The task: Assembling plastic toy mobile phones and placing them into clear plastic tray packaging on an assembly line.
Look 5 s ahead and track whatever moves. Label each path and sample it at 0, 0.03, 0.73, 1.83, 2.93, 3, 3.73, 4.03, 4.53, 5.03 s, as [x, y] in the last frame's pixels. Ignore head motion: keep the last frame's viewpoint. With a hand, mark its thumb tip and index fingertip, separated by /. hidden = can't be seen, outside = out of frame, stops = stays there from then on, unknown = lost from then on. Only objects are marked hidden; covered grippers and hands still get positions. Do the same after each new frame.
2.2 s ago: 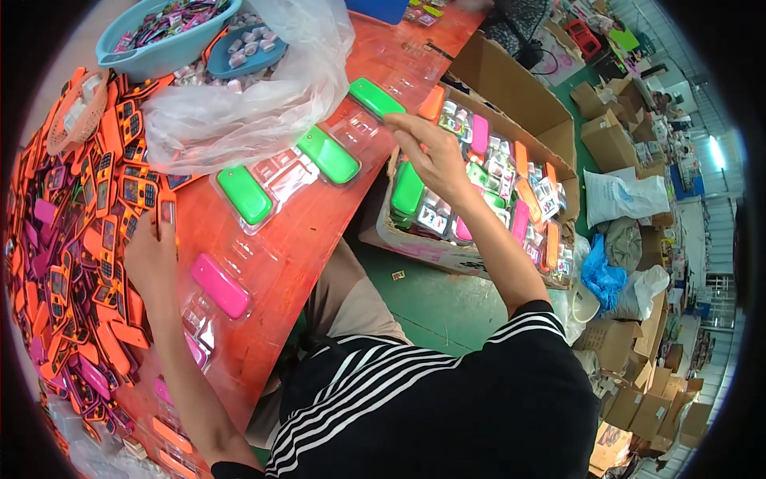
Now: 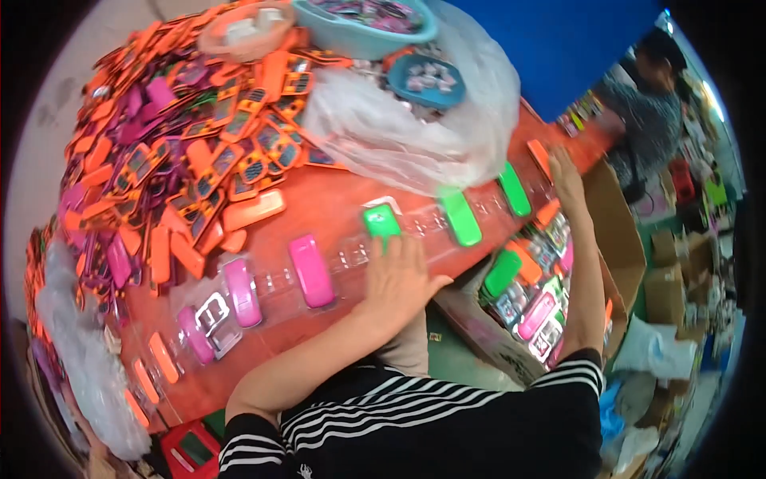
small blue bowl: [427, 81] [427, 81] [417, 81] [283, 148] [326, 119] [333, 118] [311, 129] [292, 149] [303, 149] [316, 150]
handful of pink-white rolls: hidden hidden hidden hidden hidden hidden hidden hidden [358, 72] [312, 118]
left hand: [440, 280]/[411, 238] [442, 280]/[413, 239] [391, 111]/[385, 101] [230, 141]/[249, 136] [289, 115]/[299, 111] [301, 115]/[309, 109] [275, 159]/[282, 137] [256, 179]/[262, 155] [274, 179]/[273, 148] [293, 174]/[290, 139]
right hand: [543, 157]/[548, 144] [548, 153]/[552, 142] [446, 75]/[453, 82] [327, 88]/[328, 72] [390, 58]/[390, 50] [390, 48]/[388, 44] [342, 85]/[344, 72] [342, 84]/[339, 75] [355, 78]/[354, 68] [321, 124]/[299, 115]

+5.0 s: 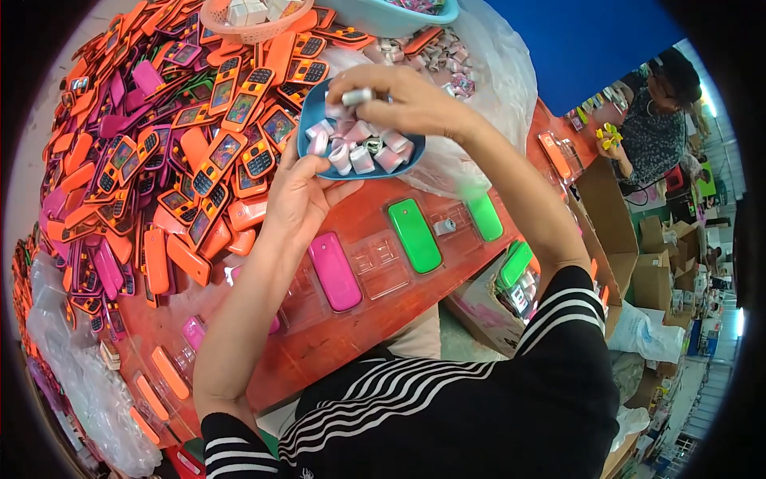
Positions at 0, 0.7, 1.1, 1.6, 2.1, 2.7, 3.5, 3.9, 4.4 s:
small blue bowl: [359, 138] [344, 173] [361, 212] [437, 215] [531, 212] [539, 210] [535, 198] [541, 199] [527, 206]
pink-white paper roll: [445, 226] [445, 226] [440, 223] [564, 173] [557, 145] [571, 156] stops
pink-white paper roll: hidden hidden hidden hidden hidden hidden hidden [609, 190] [574, 146]
left hand: [327, 162]/[318, 122] [308, 220]/[291, 164] [326, 261]/[310, 203] [402, 253]/[389, 196] [507, 229]/[506, 184] [519, 226]/[521, 186] [515, 221]/[509, 172] [522, 221]/[520, 174] [502, 226]/[496, 185]
right hand: [364, 109]/[337, 96] [461, 191]/[454, 176] [445, 227]/[442, 208] [565, 173]/[563, 167] [560, 148]/[559, 142] [556, 199]/[555, 188] [551, 191]/[554, 181] [580, 176]/[578, 172] [562, 137]/[563, 133]

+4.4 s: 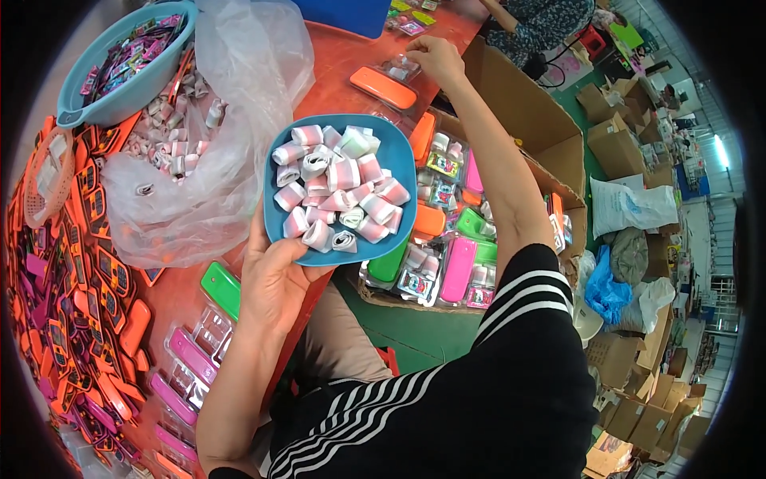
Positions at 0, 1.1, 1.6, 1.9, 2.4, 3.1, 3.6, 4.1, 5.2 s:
small blue bowl: [340, 189] [336, 188] [328, 191] [328, 192] [328, 208] [298, 243] [200, 323] [199, 334] [194, 346]
pink-white paper roll: [409, 57] [418, 60] [404, 72] [404, 72] [404, 72] hidden hidden hidden hidden
green-white paper roll: hidden hidden [340, 145] [338, 156] [324, 178] [290, 201] [207, 314] [182, 341] [170, 425]
left hand: [303, 243]/[289, 188] [299, 241]/[284, 186] [295, 254]/[277, 186] [297, 256]/[280, 186] [299, 273]/[282, 202] [267, 314]/[244, 242] [183, 378]/[165, 345] [188, 396]/[179, 368] [182, 420]/[172, 397]
right hand: [409, 54]/[410, 49] [419, 57]/[420, 52] [409, 54]/[408, 48] [347, 164]/[336, 138] [335, 179]/[329, 167] [304, 206]/[300, 175] [223, 306]/[213, 282] [193, 323]/[189, 312] [183, 412]/[170, 393]

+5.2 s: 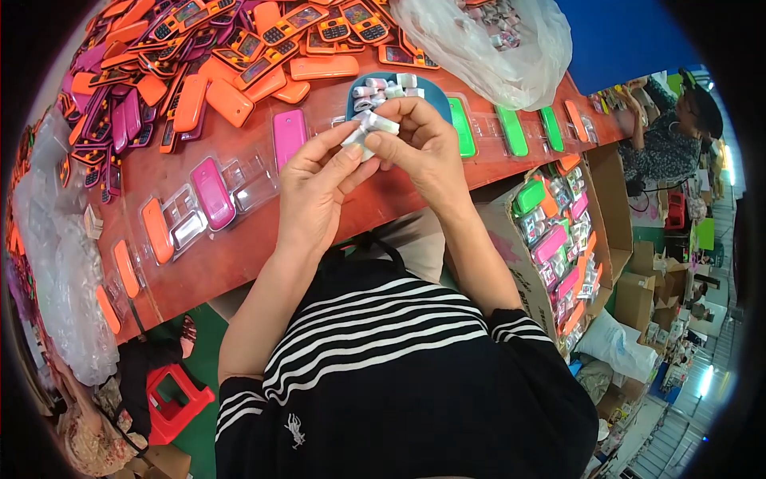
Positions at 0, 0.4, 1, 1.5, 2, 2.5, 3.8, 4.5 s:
small blue bowl: [401, 96] [401, 96] [401, 96] [407, 119] [453, 136] [498, 162] [495, 165] [482, 176]
green-white paper roll: [381, 123] [456, 103] [567, 136] [557, 130] [561, 130] stops
pink-white paper roll: hidden hidden hidden hidden hidden [503, 152] [573, 131] [573, 131]
left hand: [352, 144]/[358, 123] [349, 121]/[347, 109] [335, 103]/[320, 89] [335, 124]/[331, 126] [378, 129]/[379, 131] [427, 148]/[429, 147] [428, 156]/[428, 154] [413, 167]/[416, 165]
right hand: [369, 137]/[376, 115] [455, 111]/[456, 93] [570, 140]/[573, 136] [560, 136]/[561, 132] [543, 117]/[543, 107] [509, 164]/[511, 150] [545, 138]/[544, 133] [542, 144]/[536, 140]

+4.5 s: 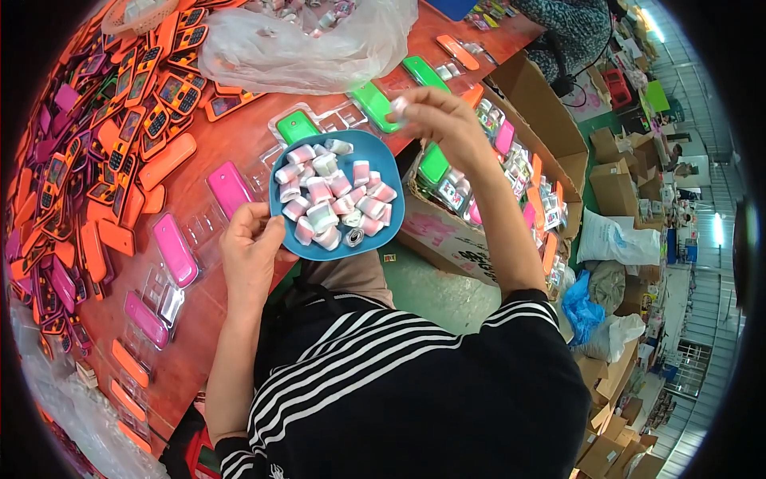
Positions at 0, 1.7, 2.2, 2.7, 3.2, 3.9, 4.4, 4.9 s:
small blue bowl: [336, 194] [344, 197] [347, 197] [348, 194] [304, 219] [306, 211] [298, 215] [293, 214]
pink-white paper roll: hidden hidden hidden [339, 161] [336, 123] stops
pink-white paper roll: hidden hidden hidden hidden hidden [328, 181] [343, 96] [322, 101]
left hand: [277, 215]/[282, 209] [288, 214]/[291, 210] [291, 214]/[294, 209] [294, 210]/[297, 206] [253, 243]/[255, 237] [255, 237]/[259, 229] [248, 242]/[251, 235] [244, 243]/[246, 236]
right hand: [407, 107]/[400, 105] [411, 89]/[414, 80] [418, 86]/[414, 77] [348, 164]/[343, 146] [348, 125]/[341, 117] [333, 183]/[330, 170] [363, 116]/[355, 110] [327, 104]/[329, 96]

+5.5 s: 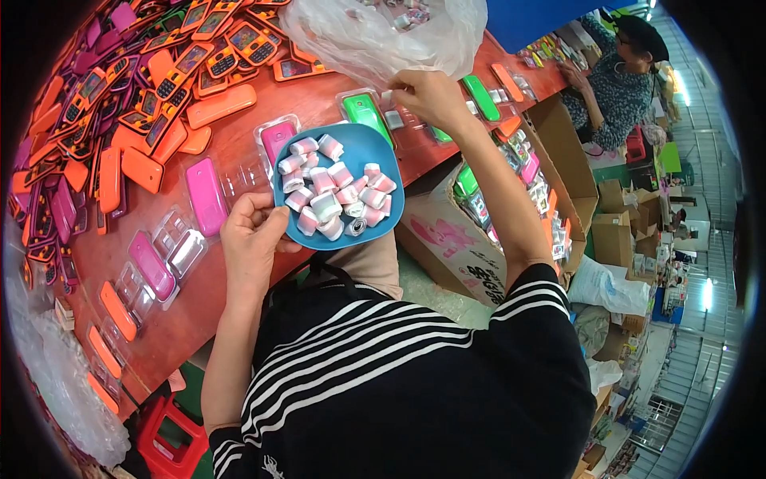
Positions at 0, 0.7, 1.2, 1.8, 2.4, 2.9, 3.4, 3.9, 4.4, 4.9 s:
small blue bowl: [337, 186] [332, 188] [328, 187] [331, 191] [329, 190] [335, 190] [302, 213] [271, 237] [275, 240] [281, 235]
pink-white paper roll: [388, 96] [380, 99] [380, 98] [385, 91] [398, 101] [410, 111] stops
pink-white paper roll: hidden hidden hidden hidden hidden [368, 174] [348, 176] [321, 137] stops
right hand: [398, 89]/[394, 82] [385, 86]/[381, 81] [383, 97]/[375, 84] [390, 86]/[385, 77] [408, 90]/[403, 76] [424, 115]/[411, 107] [365, 183]/[359, 170] [330, 128]/[332, 126] [345, 145]/[330, 139] [336, 138]/[329, 132]

